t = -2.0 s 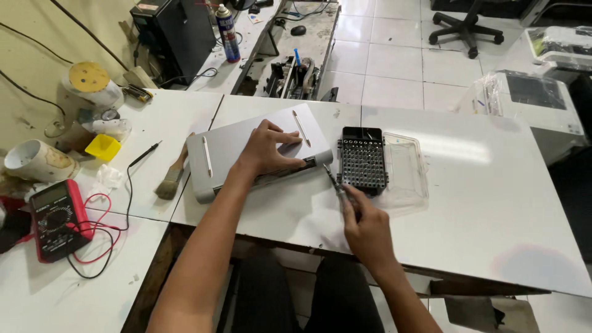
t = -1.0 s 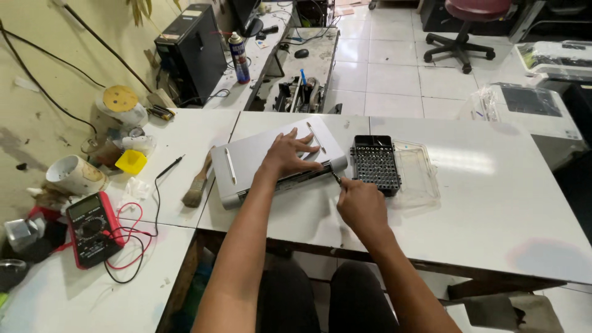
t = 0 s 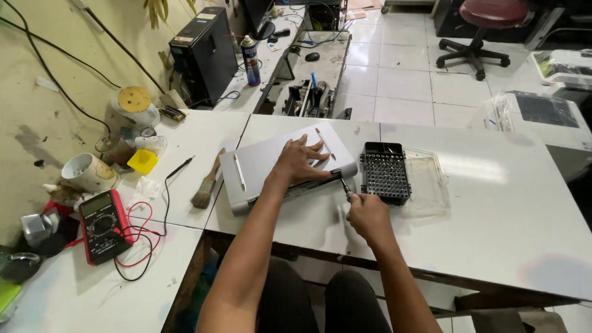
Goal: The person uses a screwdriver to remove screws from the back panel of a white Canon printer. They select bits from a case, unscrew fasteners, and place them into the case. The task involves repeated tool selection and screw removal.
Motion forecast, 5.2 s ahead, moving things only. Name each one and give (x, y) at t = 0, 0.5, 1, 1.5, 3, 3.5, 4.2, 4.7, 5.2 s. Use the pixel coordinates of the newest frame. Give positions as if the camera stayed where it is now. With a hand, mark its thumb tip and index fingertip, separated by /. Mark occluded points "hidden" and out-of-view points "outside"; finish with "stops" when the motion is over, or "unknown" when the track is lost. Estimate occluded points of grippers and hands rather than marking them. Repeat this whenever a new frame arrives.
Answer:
left hand: (333, 175)/(328, 153) (334, 178)/(328, 156) (334, 177)/(328, 155) (333, 178)/(328, 154) (332, 173)/(327, 152) (328, 174)/(327, 140) (335, 175)/(317, 128) (332, 175)/(318, 131) (333, 175)/(321, 134)
right hand: (352, 197)/(350, 201) (352, 202)/(356, 195) (360, 191)/(358, 201) (355, 193)/(358, 194) (355, 203)/(356, 193) (355, 203)/(357, 191) (356, 197)/(356, 194) stops

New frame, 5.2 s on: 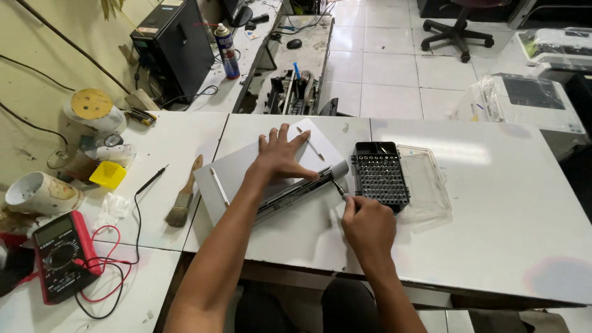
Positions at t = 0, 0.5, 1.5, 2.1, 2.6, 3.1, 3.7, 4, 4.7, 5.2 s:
right hand: (350, 202)/(350, 205) (346, 197)/(348, 205) (345, 198)/(348, 205) (348, 197)/(352, 203) (342, 199)/(350, 195) (345, 212)/(345, 198) (344, 209)/(344, 199) (342, 205)/(342, 195) (342, 210)/(335, 203) (343, 203)/(338, 192)

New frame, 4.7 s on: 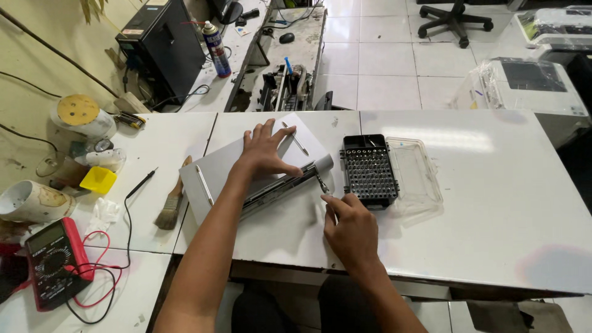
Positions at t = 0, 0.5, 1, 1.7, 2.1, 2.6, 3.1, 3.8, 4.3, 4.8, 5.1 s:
right hand: (331, 207)/(324, 199) (331, 200)/(326, 189) (330, 199)/(330, 189) (328, 198)/(331, 190) (335, 193)/(336, 198) (336, 194)/(336, 197) (338, 189)/(342, 186) (333, 194)/(339, 183) (332, 189)/(346, 178) (337, 186)/(349, 173) (329, 200)/(339, 174)

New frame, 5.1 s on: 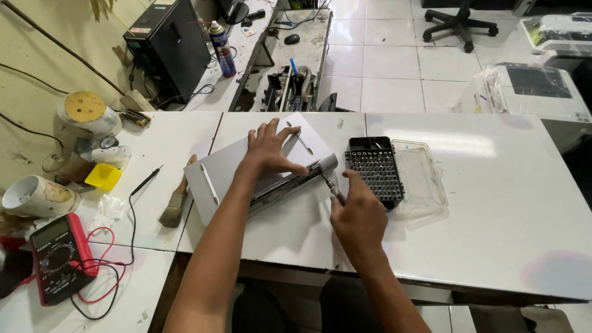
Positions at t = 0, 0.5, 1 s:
right hand: (334, 200)/(344, 175) (339, 192)/(347, 176) (334, 203)/(338, 193)

